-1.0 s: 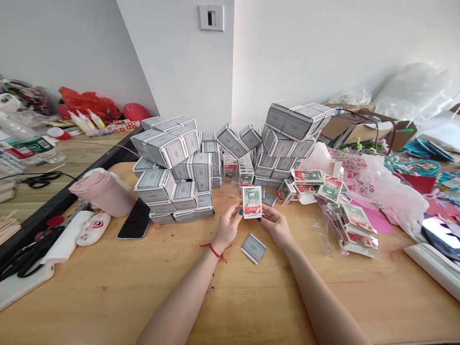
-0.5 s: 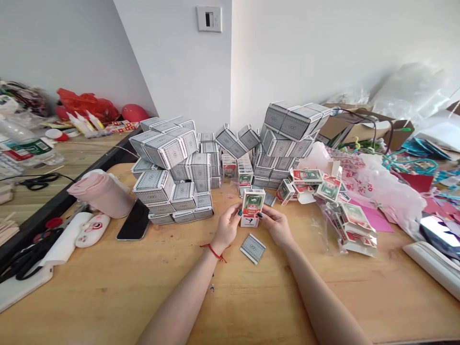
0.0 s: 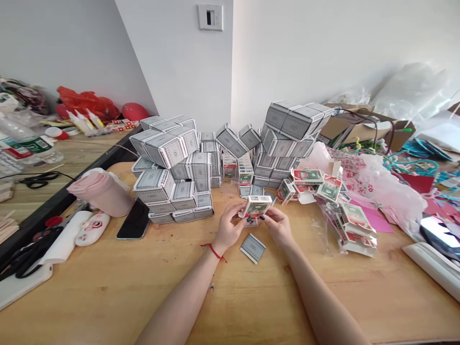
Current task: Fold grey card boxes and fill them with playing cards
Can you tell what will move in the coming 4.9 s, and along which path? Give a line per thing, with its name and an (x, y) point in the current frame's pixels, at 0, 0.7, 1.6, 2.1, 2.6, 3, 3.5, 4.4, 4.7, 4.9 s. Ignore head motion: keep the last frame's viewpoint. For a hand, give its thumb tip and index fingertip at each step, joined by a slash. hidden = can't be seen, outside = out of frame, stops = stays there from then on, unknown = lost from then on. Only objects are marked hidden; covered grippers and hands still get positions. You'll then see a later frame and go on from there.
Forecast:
red and green playing card box: (257, 206) (259, 207) (294, 192) (277, 194) (268, 196) (265, 196) (262, 196) (292, 189) (276, 193) (280, 191)
left hand: (248, 219)/(247, 206) (251, 220)/(244, 202) (251, 222)/(251, 217) (254, 225)/(253, 218) (254, 225)/(253, 212) (255, 224)/(258, 214) (254, 223)/(256, 212) (257, 230)/(264, 221) (257, 227)/(261, 219) (258, 226)/(262, 219)
right hand: (262, 217)/(259, 209) (262, 217)/(260, 211) (293, 203)/(286, 199) (281, 204)/(275, 202) (272, 208)/(269, 210) (271, 207)/(269, 209) (269, 208)/(265, 210) (292, 202)/(289, 204) (279, 204)/(275, 206) (281, 204)/(277, 209)

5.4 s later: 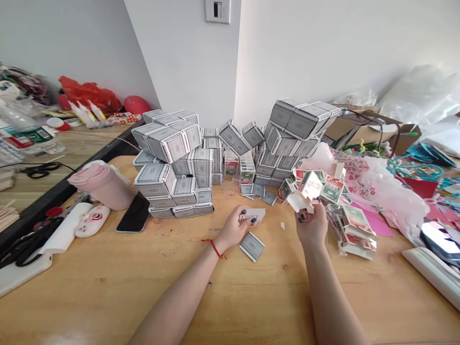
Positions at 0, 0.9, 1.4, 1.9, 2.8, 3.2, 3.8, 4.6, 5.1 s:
red and green playing card box: (310, 187) (273, 191) (264, 193) (268, 197) (324, 165) (329, 168) hidden hidden hidden
deck of playing cards: (254, 215) (254, 215) (254, 215) (256, 216) (255, 217) (247, 208) (245, 210) (241, 211) (251, 217)
playing card with colourful printed text: hidden hidden hidden hidden hidden hidden hidden (239, 206) (251, 215)
left hand: (251, 221)/(251, 211) (251, 221)/(252, 213) (252, 221)/(253, 215) (253, 222)/(254, 216) (250, 223)/(251, 214) (245, 216)/(242, 206) (242, 208)/(245, 209) (238, 210)/(230, 199) (251, 227)/(247, 204)
right hand: (314, 202)/(311, 206) (273, 206)/(279, 203) (259, 196)/(264, 205) (329, 164)/(345, 162) (322, 173)/(322, 157) (260, 207)/(251, 199) (254, 212)/(239, 206) (250, 217)/(252, 206) (262, 211)/(260, 201)

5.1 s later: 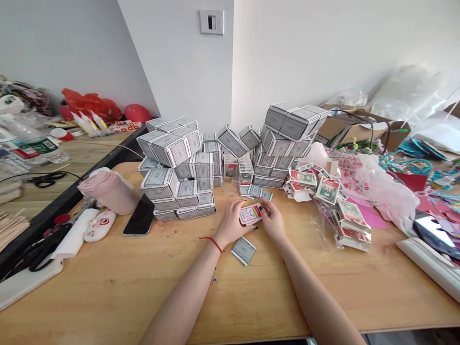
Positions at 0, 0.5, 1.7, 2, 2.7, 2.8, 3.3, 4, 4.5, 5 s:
folded grey-backed card piece: (244, 251) (244, 251) (248, 232) (259, 197) (260, 192) stops
playing card with colourful printed text: (251, 214) (245, 209) (231, 198) (231, 198) (232, 205) (233, 201) (230, 196) (241, 208) stops
joker playing card: hidden hidden (247, 208) (247, 208) (247, 205) (247, 206) (258, 200) (247, 200) (247, 205) (250, 208)
left hand: (251, 225)/(247, 204) (243, 217)/(245, 203) (227, 202)/(233, 207) (231, 205)/(232, 207) (233, 207)/(237, 204) (232, 205)/(234, 203) (231, 204)/(228, 199) (243, 216)/(246, 204) (244, 211)/(234, 193) (242, 209)/(242, 203)
right hand: (262, 210)/(259, 201) (253, 215)/(252, 204) (246, 231)/(246, 228) (261, 209)/(264, 197) (258, 214)/(249, 210) (260, 214)/(250, 210) (271, 206)/(267, 204) (257, 216)/(250, 211) (259, 209)/(258, 206) (254, 213)/(252, 211)

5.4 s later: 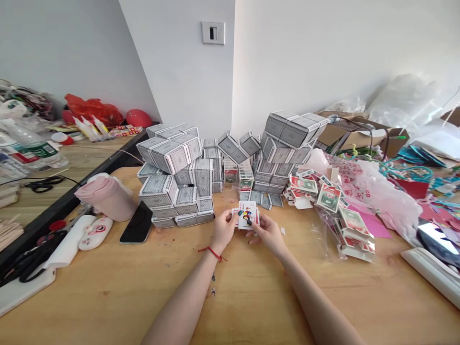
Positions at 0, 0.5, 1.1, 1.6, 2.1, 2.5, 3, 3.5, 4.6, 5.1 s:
joker playing card: (247, 215) (239, 211) (240, 216) (242, 215) (245, 219) (245, 223) (246, 222) stops
left hand: (239, 214)/(240, 214) (231, 211)/(232, 214) (233, 215)/(232, 219) (236, 216)/(236, 217) (240, 219)/(242, 219) (239, 218)/(237, 226) (240, 218)/(242, 220) (240, 219)/(240, 222) (243, 221)/(244, 220) (242, 223)/(245, 219)
right hand: (251, 222)/(249, 220) (249, 229)/(248, 209) (254, 219)/(246, 206) (250, 219)/(249, 220) (251, 222)/(253, 216) (253, 220)/(253, 217) (254, 218)/(251, 218) (253, 219)/(249, 218) (252, 221)/(251, 225) (256, 220)/(253, 221)

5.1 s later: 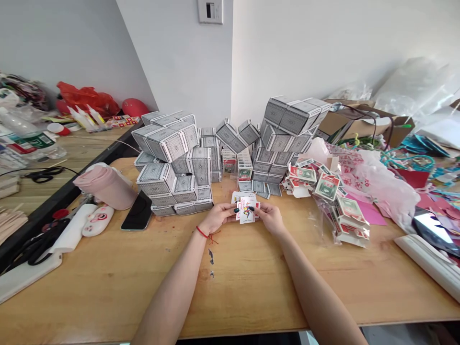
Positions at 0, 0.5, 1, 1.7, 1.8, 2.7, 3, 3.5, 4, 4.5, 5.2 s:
playing card with colourful printed text: (238, 212) (238, 212) (236, 211) (238, 209) (238, 209) hidden hidden hidden (258, 208) hidden hidden
left hand: (239, 212)/(243, 208) (244, 212)/(244, 208) (242, 208)/(240, 211) (238, 203)/(236, 216) (237, 203)/(236, 216) (243, 213)/(242, 219) (240, 211)/(240, 218) (244, 214)/(244, 219) (243, 209)/(240, 217) (244, 209)/(243, 217) (247, 210)/(245, 219)

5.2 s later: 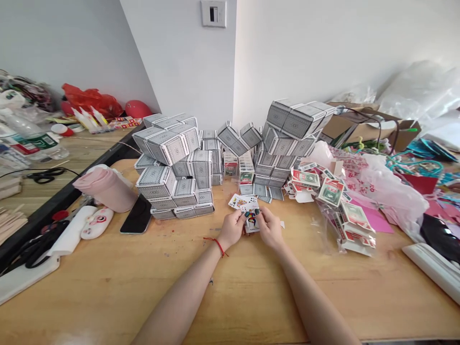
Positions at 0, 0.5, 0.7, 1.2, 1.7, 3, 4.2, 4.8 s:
joker playing card: (252, 220) (253, 223) (252, 223) (245, 216) (243, 214) (246, 214) (243, 220) (244, 221)
left hand: (248, 215)/(246, 223) (249, 217)/(248, 225) (248, 217)/(247, 224) (241, 209)/(241, 217) (238, 206)/(236, 221) (242, 211)/(240, 226) (240, 209)/(240, 206) (240, 209)/(240, 210)
right hand: (257, 213)/(255, 219) (257, 211)/(263, 223) (256, 211)/(264, 224) (252, 215)/(249, 222) (249, 219)/(247, 226) (249, 212)/(251, 220) (250, 213)/(249, 213) (250, 213)/(254, 217)

